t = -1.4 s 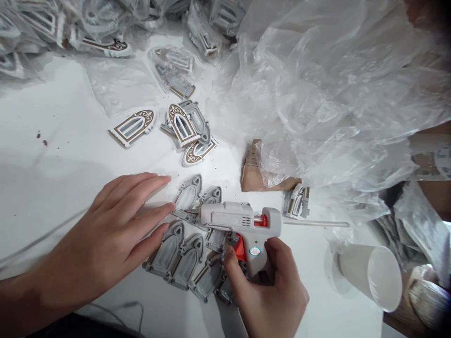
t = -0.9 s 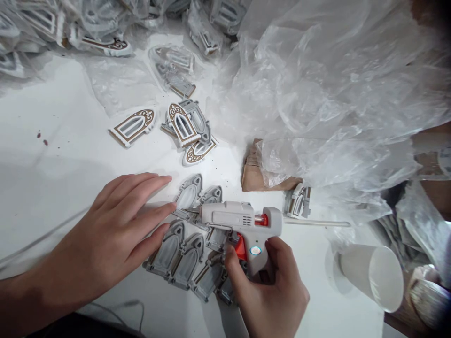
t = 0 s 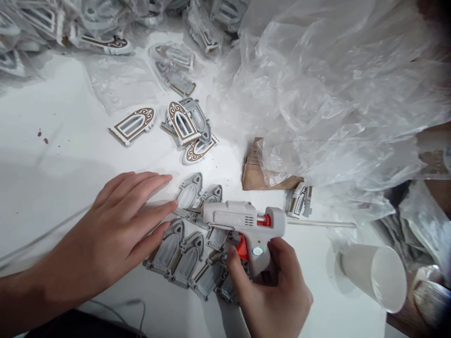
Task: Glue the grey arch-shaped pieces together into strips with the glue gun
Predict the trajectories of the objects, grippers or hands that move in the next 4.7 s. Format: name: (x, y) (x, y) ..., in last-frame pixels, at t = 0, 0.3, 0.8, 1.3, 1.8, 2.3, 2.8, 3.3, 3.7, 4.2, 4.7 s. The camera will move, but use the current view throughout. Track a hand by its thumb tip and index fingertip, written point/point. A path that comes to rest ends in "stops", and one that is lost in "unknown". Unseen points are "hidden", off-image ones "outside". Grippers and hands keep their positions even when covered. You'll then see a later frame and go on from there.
white hot glue gun with red trigger: (245, 223) (248, 225) (259, 217) (259, 227) (266, 228) (256, 217) (252, 213) (251, 214) (253, 214) (261, 220) (258, 222)
left hand: (161, 221)/(176, 205) (160, 221)/(176, 205) (162, 220)/(176, 208) (166, 221)/(181, 201) (164, 229)/(137, 240) (166, 225)/(176, 212) stops
right hand: (232, 243)/(259, 241) (235, 245)/(263, 241) (238, 237)/(268, 245) (238, 249)/(268, 253) (242, 248)/(274, 253) (236, 237)/(264, 241) (234, 237)/(261, 242) (234, 237)/(262, 242) (235, 236)/(265, 243) (238, 240)/(268, 247) (236, 238)/(267, 239)

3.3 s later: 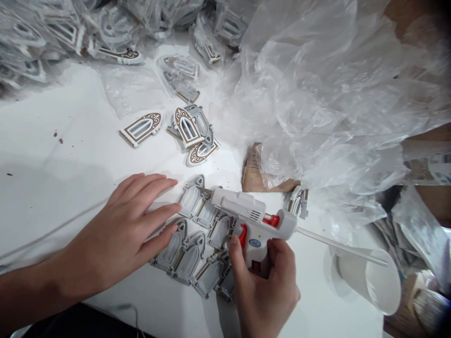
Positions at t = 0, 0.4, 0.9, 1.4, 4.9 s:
white hot glue gun with red trigger: (251, 213) (253, 213) (259, 217) (256, 215) outside
right hand: (234, 236)/(261, 242) (236, 235)/(264, 242) (238, 239)/(266, 246) (236, 237)/(265, 239) (262, 265)/(277, 220)

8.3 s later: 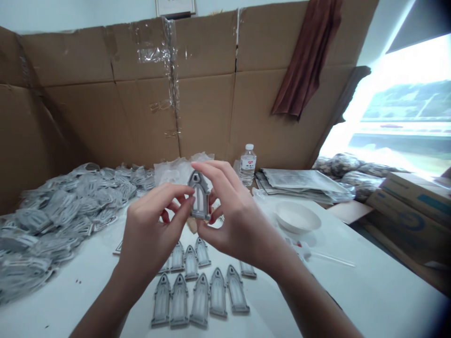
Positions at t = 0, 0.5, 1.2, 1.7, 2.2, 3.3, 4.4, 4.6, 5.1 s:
grey arch-shaped piece: (199, 195) (199, 195) (199, 194) (199, 195) (199, 194) (198, 196) (196, 191) (194, 193) (198, 184)
left hand: (190, 200)/(194, 199) (200, 203)/(182, 187) (200, 207)/(182, 185) (198, 201)/(179, 183) (196, 200)/(178, 183) (193, 203)/(188, 212) (191, 202)/(192, 203) (192, 200)/(191, 209) (181, 201)/(181, 207)
right hand: (204, 214)/(191, 168) (205, 215)/(192, 168) (205, 215)/(191, 169) (205, 215)/(191, 169) (206, 215)/(191, 169) (207, 216)/(190, 171) (205, 197)/(184, 178) (206, 197)/(181, 181) (205, 196)/(193, 161)

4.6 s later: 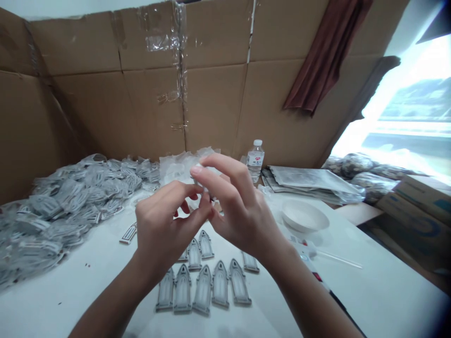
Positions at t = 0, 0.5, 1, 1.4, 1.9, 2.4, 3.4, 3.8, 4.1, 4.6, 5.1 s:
grey arch-shaped piece: (204, 186) (208, 177) (209, 175) (197, 188) (194, 196) (195, 193) (196, 192) (195, 193) (204, 202) (222, 240) (220, 238)
left hand: (201, 193)/(201, 202) (190, 193)/(191, 199) (109, 150)/(105, 162) (164, 175)/(159, 170) (190, 188)/(196, 191) (166, 172)/(169, 177) (159, 186)/(155, 172) (165, 179)/(165, 168) (162, 181)/(166, 172) (176, 190)/(179, 178) (185, 197)/(187, 188)
right hand: (216, 190)/(194, 172) (214, 190)/(206, 153) (214, 190)/(207, 150) (203, 206)/(197, 157) (201, 213)/(186, 167) (205, 212)/(191, 163) (202, 211)/(193, 161) (199, 213)/(193, 161) (209, 221)/(204, 175) (222, 254)/(215, 223) (225, 316)/(216, 263)

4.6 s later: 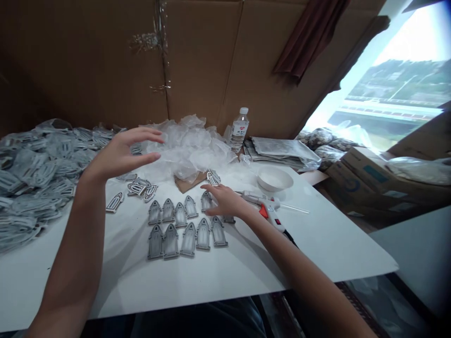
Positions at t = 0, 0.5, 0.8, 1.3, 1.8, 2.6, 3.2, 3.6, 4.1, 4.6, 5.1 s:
grey arch-shaped piece: (203, 235) (204, 236) (200, 216) (199, 198) (204, 190) (208, 182) (202, 185) (207, 184) (209, 181) stops
left hand: (162, 154)/(164, 142) (172, 162)/(174, 153) (187, 177)/(182, 176) (209, 202)/(192, 192) (200, 182)/(199, 172) (204, 171)/(201, 165) (205, 179)/(200, 176) (201, 175)/(200, 183) (203, 175)/(204, 176) (209, 170)/(212, 178) (204, 164)/(202, 173)
right hand: (207, 212)/(201, 188) (209, 255)/(202, 220) (202, 233)/(199, 197) (201, 211)/(202, 178) (206, 201)/(211, 167) (209, 189)/(222, 154) (206, 193)/(218, 158) (209, 189)/(221, 156) (209, 188)/(221, 154) (210, 184)/(219, 154) (207, 184)/(223, 152)

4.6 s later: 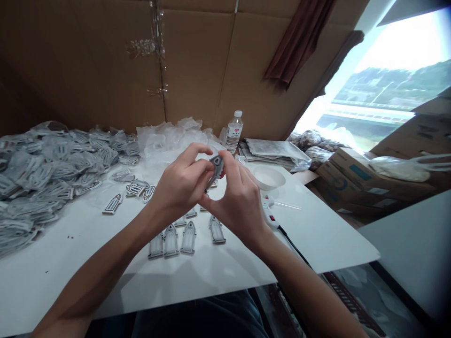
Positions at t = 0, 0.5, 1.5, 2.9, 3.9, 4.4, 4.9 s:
grey arch-shaped piece: (214, 171) (214, 172) (203, 231) hidden hidden hidden hidden
grey arch-shaped piece: (171, 241) (171, 241) (171, 241) (167, 232) (173, 218) (176, 216) (175, 215)
left hand: (208, 168)/(211, 176) (204, 163)/(202, 171) (139, 143)/(129, 133) (174, 221)/(170, 202) (165, 220)/(164, 223) (171, 230)/(172, 227) (173, 221)/(175, 223)
right hand: (209, 181)/(218, 153) (207, 182)/(221, 151) (209, 245)/(199, 214) (167, 247)/(169, 211) (172, 228)/(176, 204) (173, 227)/(179, 201) (176, 221)/(178, 202)

